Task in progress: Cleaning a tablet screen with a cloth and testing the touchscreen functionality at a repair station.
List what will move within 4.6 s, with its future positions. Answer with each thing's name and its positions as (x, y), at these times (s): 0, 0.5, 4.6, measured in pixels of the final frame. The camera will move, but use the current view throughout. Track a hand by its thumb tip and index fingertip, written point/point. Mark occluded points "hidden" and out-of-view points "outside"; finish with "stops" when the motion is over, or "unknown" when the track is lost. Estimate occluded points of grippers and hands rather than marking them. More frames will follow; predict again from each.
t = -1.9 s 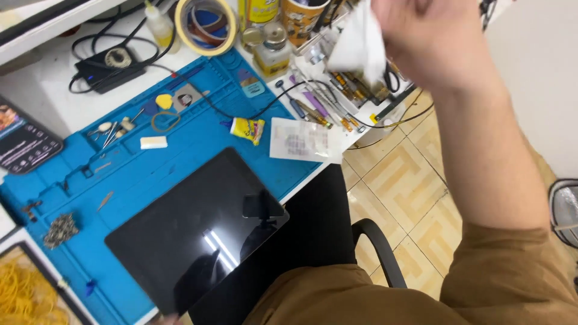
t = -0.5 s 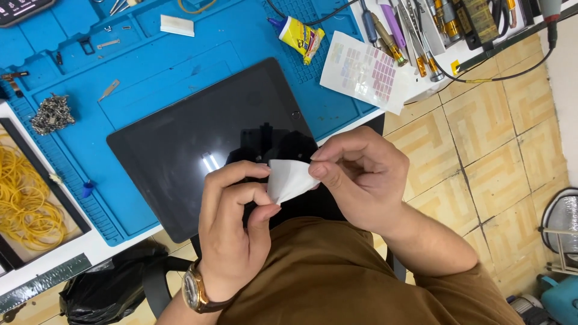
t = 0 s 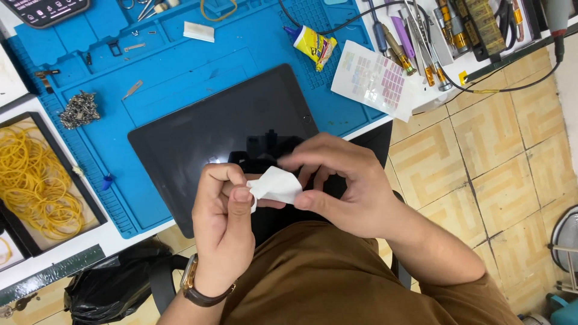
left hand: (241, 190)/(245, 188) (271, 202)/(259, 188) (60, 248)/(48, 225)
right hand: (300, 196)/(287, 159) (289, 218)/(285, 186) unknown

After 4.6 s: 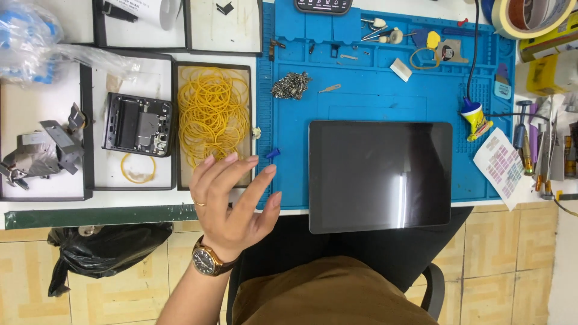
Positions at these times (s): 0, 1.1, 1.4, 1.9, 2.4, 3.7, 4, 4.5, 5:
white cleaning cloth: hidden (357, 173) (341, 197) (317, 174) (310, 176) (319, 117) (342, 114) (413, 121) (463, 129)
left hand: (275, 192)/(273, 167) (274, 193)/(277, 173) (277, 193)/(279, 172) (273, 188)/(278, 171) (266, 183)/(276, 173) (289, 174)/(311, 160) (297, 169)/(316, 155) (296, 166)/(316, 158) (289, 181)/(306, 166)

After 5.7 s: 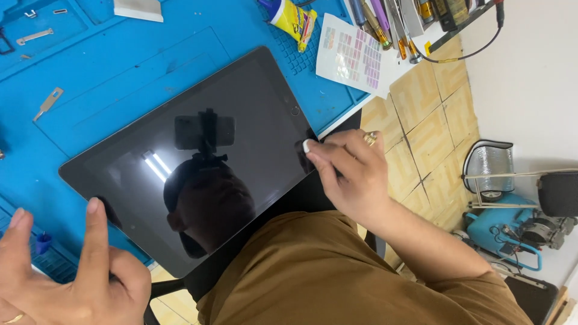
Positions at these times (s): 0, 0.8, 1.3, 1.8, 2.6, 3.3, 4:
white cleaning cloth: (307, 146) (234, 224) (131, 127) (142, 107) (154, 108) (2, 195) (143, 283)
left hand: (87, 251)/(92, 204) (103, 250)/(103, 212) (63, 251)/(93, 207) (59, 276)/(102, 224) (45, 270)/(93, 224) (43, 289)/(65, 228) (63, 209)/(69, 210)
right hand: (310, 149)/(309, 151) (238, 210)/(233, 214) (131, 135)/(135, 131) (145, 94)/(157, 108) (156, 79)/(163, 107) (14, 174)/(37, 193) (151, 266)/(142, 280)

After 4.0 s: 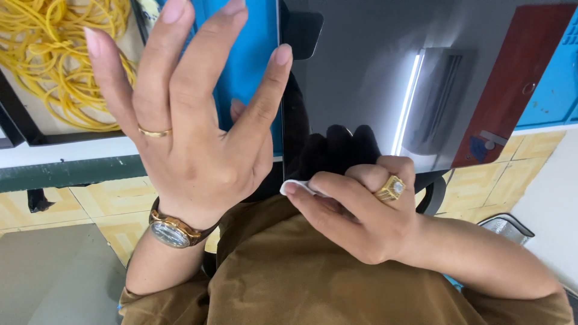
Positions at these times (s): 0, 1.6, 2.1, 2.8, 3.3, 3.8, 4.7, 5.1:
white cleaning cloth: (294, 187) hidden hidden (503, 150) (562, 73) (539, 71) (493, 67) (465, 92)
left hand: (275, 45)/(284, 51) (252, 110)/(284, 64) (231, 116)/(264, 62) (250, 110)/(257, 68) (235, 107)/(256, 62) (229, 116)/(250, 83) (228, 115)/(258, 69) (240, 115)/(267, 71)

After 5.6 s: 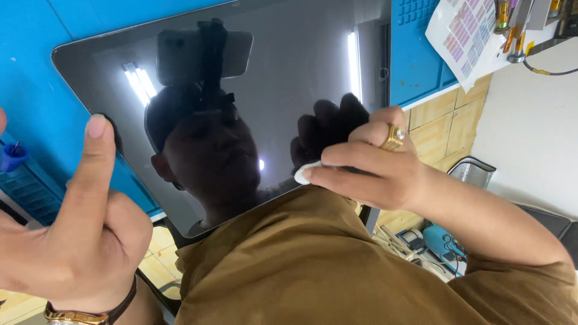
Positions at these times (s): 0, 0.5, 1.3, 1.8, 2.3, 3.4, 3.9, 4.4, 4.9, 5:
white cleaning cloth: (306, 172) (206, 22) (344, 157) (278, 178) (166, 39) (115, 60) (159, 231) (114, 176) (61, 109) (99, 159)
left hand: (72, 180)/(92, 125) (68, 176)/(99, 121) (95, 160)/(93, 138) (79, 191)/(79, 141) (45, 178)/(76, 114) (1, 197)/(51, 111) (60, 128)/(43, 123) (53, 204)/(90, 179) outside/(79, 218) outside/(76, 221)
right hand: (321, 148)/(302, 166) (212, 33)/(236, 48) (347, 143)/(341, 150) (295, 160)/(287, 173) (180, 42)/(206, 62) (92, 68)/(86, 98) (138, 224)/(132, 234) unknown

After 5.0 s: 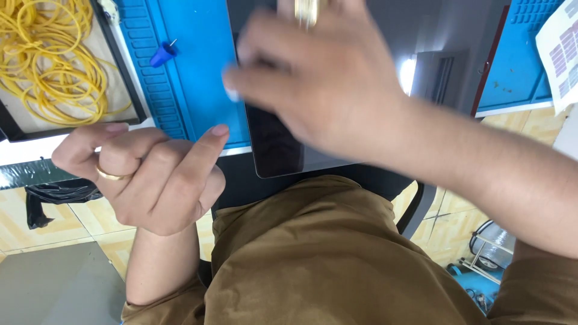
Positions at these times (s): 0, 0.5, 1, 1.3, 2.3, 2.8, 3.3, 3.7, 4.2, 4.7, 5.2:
white cleaning cloth: (232, 92) (342, 149) (555, 68) (553, 52) stops
black tablet: (361, 63) (361, 63) (368, 60) (375, 59) (353, 68) (344, 87) (358, 21) (385, 10) (398, 22) (397, 24) (398, 33)
left hand: (170, 161)/(224, 128) (212, 207)/(217, 224) (280, 185)/(303, 159) (297, 208)/(280, 125) (332, 164)/(332, 107) (307, 167)/(254, 84) (279, 137)/(274, 48) (296, 116)/(336, 43) (288, 108)/(368, 64) (292, 86)/(289, 5) (278, 79)/outside
right hand: (238, 62)/(245, 81) (375, 138)/(366, 148) outside (557, 149)/(572, 101) (490, 246)/(459, 211) (513, 228)/(462, 227) (403, 165)/(398, 164) (384, 173)/(383, 165) (381, 169)/(373, 162) (382, 174)/(382, 146) (386, 187)/(372, 179)

